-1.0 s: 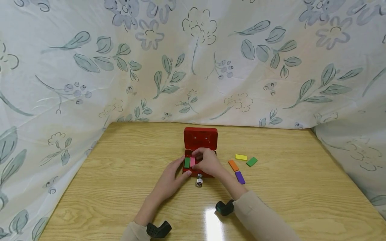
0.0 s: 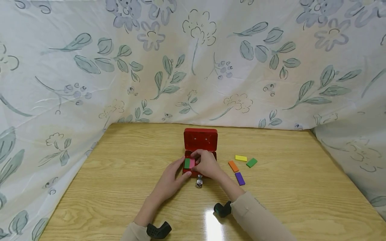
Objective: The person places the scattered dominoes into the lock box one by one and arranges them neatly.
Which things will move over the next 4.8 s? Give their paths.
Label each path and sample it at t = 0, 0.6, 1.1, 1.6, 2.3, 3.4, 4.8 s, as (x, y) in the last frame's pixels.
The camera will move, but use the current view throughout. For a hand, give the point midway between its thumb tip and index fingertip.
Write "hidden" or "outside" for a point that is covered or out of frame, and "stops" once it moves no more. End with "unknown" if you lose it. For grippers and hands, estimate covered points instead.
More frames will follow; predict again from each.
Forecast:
right hand: (192, 164) (192, 163) (192, 163) (193, 162) (215, 159) (241, 171) (240, 174)

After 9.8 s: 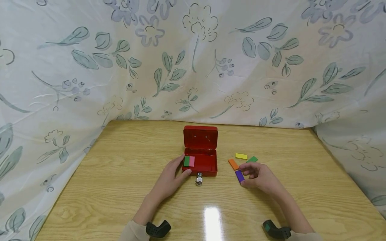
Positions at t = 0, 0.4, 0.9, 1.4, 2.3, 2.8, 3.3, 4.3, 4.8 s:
purple domino: (240, 176) (240, 177) (240, 178) (239, 177) (240, 177) (240, 176) (237, 174) (229, 166) (223, 160)
right hand: (241, 176) (242, 177) (241, 178) (240, 178) (241, 176) (241, 175) (237, 173) (230, 167) (223, 161)

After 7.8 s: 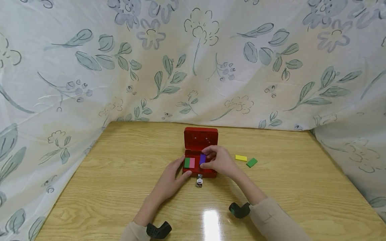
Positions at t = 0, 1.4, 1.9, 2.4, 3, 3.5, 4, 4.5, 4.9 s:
purple domino: (203, 159) (198, 163) stops
right hand: (203, 160) (197, 164) (197, 164) (197, 165) (196, 165) (200, 163) (210, 160) (228, 158) (230, 162)

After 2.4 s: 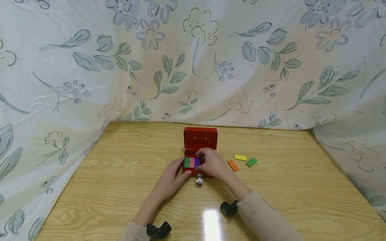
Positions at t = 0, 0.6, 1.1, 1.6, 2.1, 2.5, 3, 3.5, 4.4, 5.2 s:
right hand: (197, 163) (196, 164) (199, 162) (210, 159) (227, 157) (230, 161) (232, 164) (231, 167) stops

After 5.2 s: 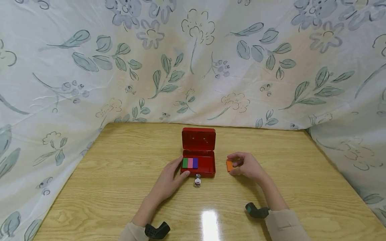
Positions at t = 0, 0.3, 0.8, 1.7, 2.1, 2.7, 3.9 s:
orange domino: (229, 166) (229, 166) (229, 165) (227, 163) (226, 162) (224, 159) (215, 155)
right hand: (230, 166) (229, 166) (229, 165) (228, 164) (227, 162) (225, 160) (216, 156)

